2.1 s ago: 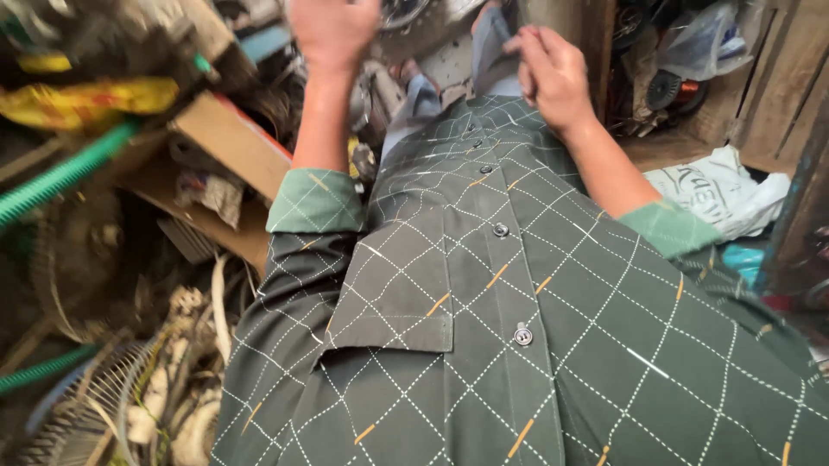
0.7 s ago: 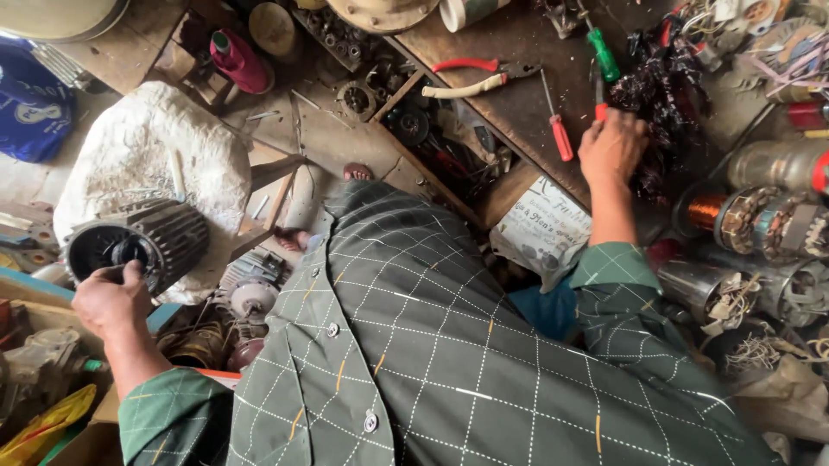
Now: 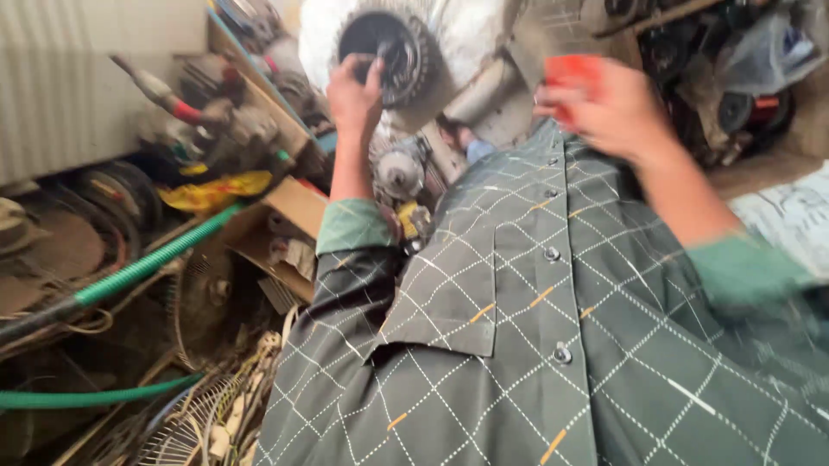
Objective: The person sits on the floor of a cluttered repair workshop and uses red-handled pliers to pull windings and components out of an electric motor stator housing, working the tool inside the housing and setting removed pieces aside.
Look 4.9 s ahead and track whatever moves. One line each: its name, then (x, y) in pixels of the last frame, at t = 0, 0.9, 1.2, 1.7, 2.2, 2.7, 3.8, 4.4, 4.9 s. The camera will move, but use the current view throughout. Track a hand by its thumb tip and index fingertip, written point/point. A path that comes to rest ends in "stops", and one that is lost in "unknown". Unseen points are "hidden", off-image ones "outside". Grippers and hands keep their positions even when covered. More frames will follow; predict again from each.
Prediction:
red-handled cutting pliers: (573, 80) (420, 93) (414, 100) (397, 149) (401, 141) (408, 147) (412, 124) (492, 65) outside
finned motor stator housing: (386, 58) (381, 62) (378, 63) (377, 63) (378, 64) (379, 64) (381, 51) (393, 50) (419, 46)
left hand: (375, 66)/(368, 64) (375, 79)/(376, 78) (365, 91)/(365, 93) (354, 100)/(355, 103) (353, 102)/(356, 105) (359, 102)/(358, 104) (352, 89)/(357, 91) (458, 99)/(458, 96) (443, 30)/(435, 16)
right hand: (558, 99)/(558, 79) (445, 122)/(444, 114) (431, 122)/(429, 111) (403, 164)/(393, 161) (403, 145)/(397, 153) (404, 147)/(395, 149) (407, 123)/(404, 139) (474, 116)/(486, 106) outside

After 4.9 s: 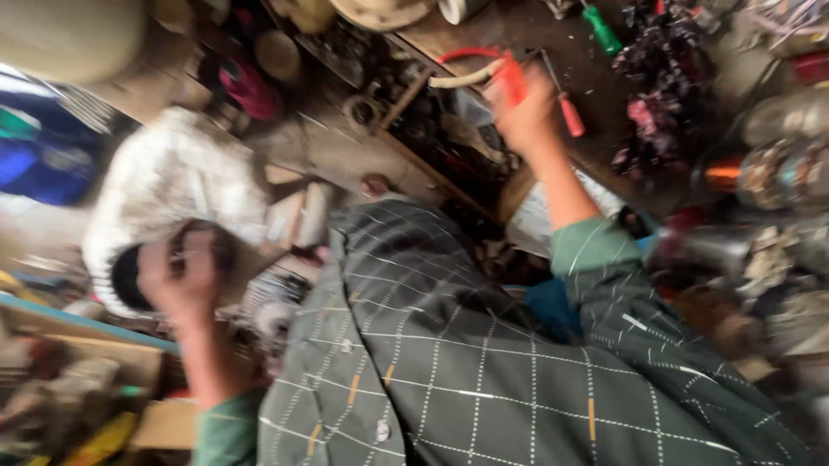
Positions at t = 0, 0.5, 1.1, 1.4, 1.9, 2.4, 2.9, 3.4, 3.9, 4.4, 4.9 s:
red-handled cutting pliers: (510, 78) outside (593, 31) (625, 19) outside outside (468, 30) (458, 66) (441, 6) (388, 65) (344, 151)
finned motor stator housing: (175, 269) (191, 262) (180, 264) (184, 260) (182, 261) (179, 255) (227, 206) (284, 171) (277, 130) (282, 126) (282, 156)
left hand: (197, 239)/(184, 233) (164, 273)/(168, 274) (171, 279)/(163, 278) (163, 276)/(154, 272) (184, 274)/(172, 270) (184, 274)/(181, 287) (249, 220)/(251, 216) (302, 170)/(299, 173) (303, 149)/(296, 166) (290, 147)/(266, 134) (300, 152)/(291, 152)
right hand: (493, 85)/(504, 81) outside (587, 60)/(598, 58) (601, 52)/(609, 53) outside (500, 35)/(508, 22) (461, 62)/(483, 60) (454, 101)/(467, 103) (437, 38)/(447, 40) (401, 77)/(393, 76) (356, 160)/(352, 164)

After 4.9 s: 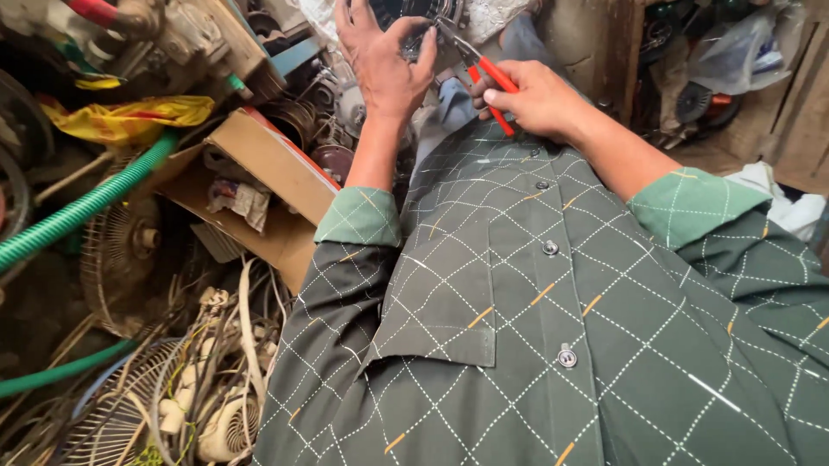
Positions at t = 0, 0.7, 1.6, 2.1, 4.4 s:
red-handled cutting pliers: (482, 71) (475, 82) (558, 43) (828, 84) outside
finned motor stator housing: (414, 18) (413, 33) (441, 7) (441, 7) (490, 4)
left hand: (438, 32)/(428, 22) (423, 41)/(416, 30) (484, 80)/(485, 67) (547, 108)/(550, 95) (459, 9)/outside
right hand: (486, 95)/(476, 91) (485, 91)/(478, 109) (535, 91)/(535, 74) (782, 99)/(774, 112) outside

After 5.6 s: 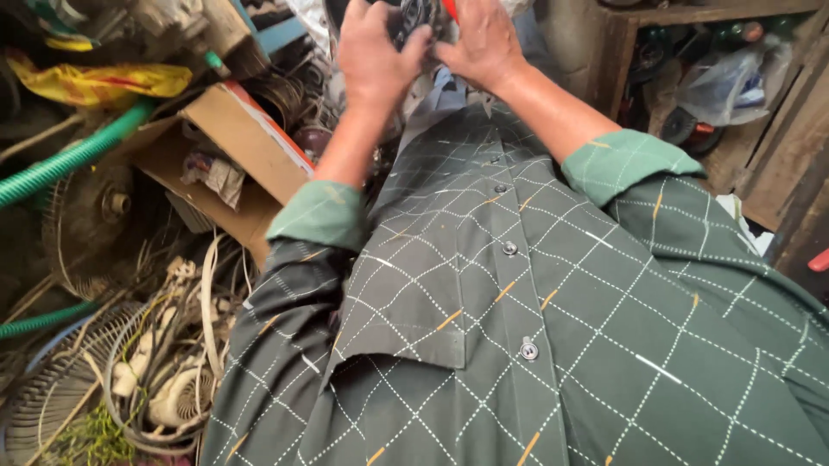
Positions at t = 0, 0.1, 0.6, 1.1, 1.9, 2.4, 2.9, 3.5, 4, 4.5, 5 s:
red-handled cutting pliers: (449, 8) (452, 4) (661, 123) (775, 228) (769, 258) (803, 227) (662, 144) (466, 27) (413, 10) (411, 16) (440, 30)
finned motor stator housing: (395, 23) (388, 18) (377, 6) (364, 8) (315, 40) (333, 29) (358, 29) (365, 27) stops
left hand: (414, 24)/(388, 10) (410, 19)/(393, 18) (375, 2)/(371, 6) (356, 7)/(361, 8) (308, 34)/(305, 36) (314, 5)/(314, 20) (331, 20)/(329, 6) (370, 55)/(352, 28) (383, 52)/(368, 39) (386, 51)/(369, 35) (376, 17)/(367, 18)
right hand: (430, 45)/(445, 0) (434, 58)/outside (606, 145)/(639, 142) (744, 227)/(743, 232) (760, 190)/(782, 198) (787, 212)/(803, 236) (702, 220)/(702, 210) (435, 63)/(461, 55) (394, 68)/(418, 20) (395, 62)/(417, 13) (433, 74)/(442, 53)

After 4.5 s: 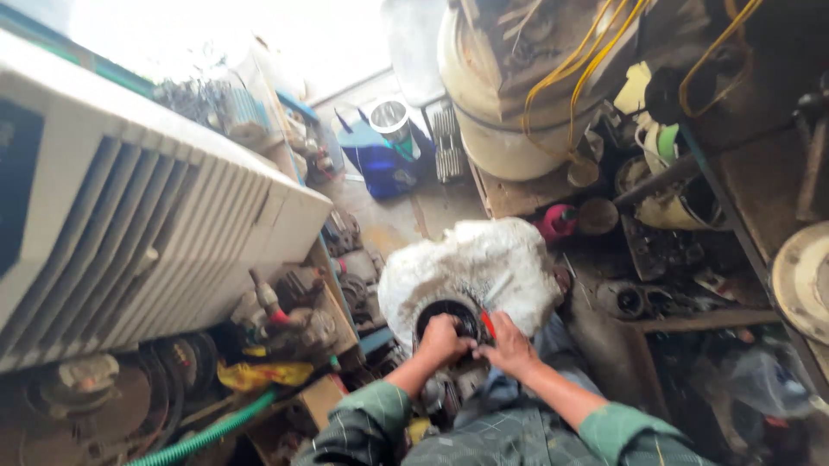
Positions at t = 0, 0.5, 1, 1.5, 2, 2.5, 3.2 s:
red-handled cutting pliers: (486, 320) (509, 327) (509, 334) (494, 371) (492, 360) stops
finned motor stator housing: (449, 326) (450, 326) (458, 328) (457, 322) (471, 337) (471, 351) (461, 336)
left hand: (468, 343)/(455, 332) (461, 321)/(454, 322) (474, 339)/(464, 323) (468, 338)/(464, 330) (458, 332)/(462, 339) (458, 337)/(469, 346) (448, 339)/(452, 345)
right hand: (475, 350)/(490, 317) (508, 357)/(512, 342) (517, 365)/(510, 352) (502, 386)/(494, 380) (494, 374)/(491, 371) (493, 368)/(502, 376) (493, 365)/(501, 374)

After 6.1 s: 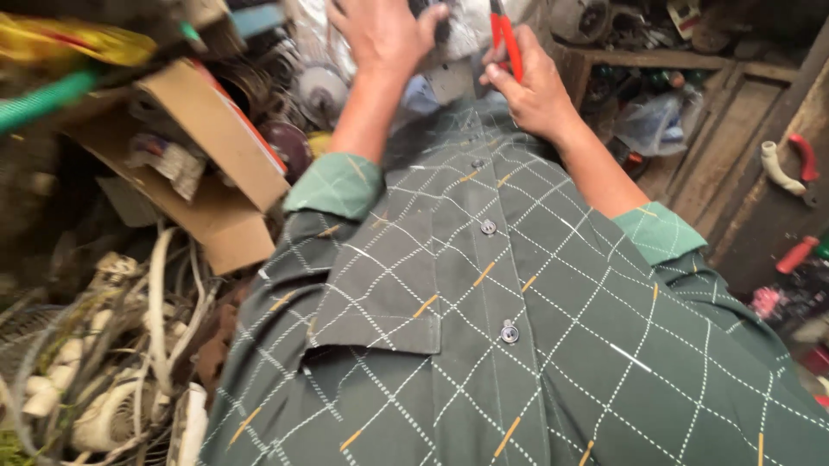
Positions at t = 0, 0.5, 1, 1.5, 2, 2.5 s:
red-handled cutting pliers: (503, 36) (470, 5) outside outside outside (493, 49)
finned motor stator housing: (434, 18) outside outside outside outside outside
left hand: (435, 14)/(402, 2) (425, 22)/(405, 8) (414, 27)/(405, 10) (401, 7)/(396, 6) (411, 11)/outside (417, 20)/(407, 12)
right hand: (493, 68)/(500, 52) (453, 44)/(469, 23) (434, 9)/outside outside (438, 19)/outside (490, 93)/(492, 79)

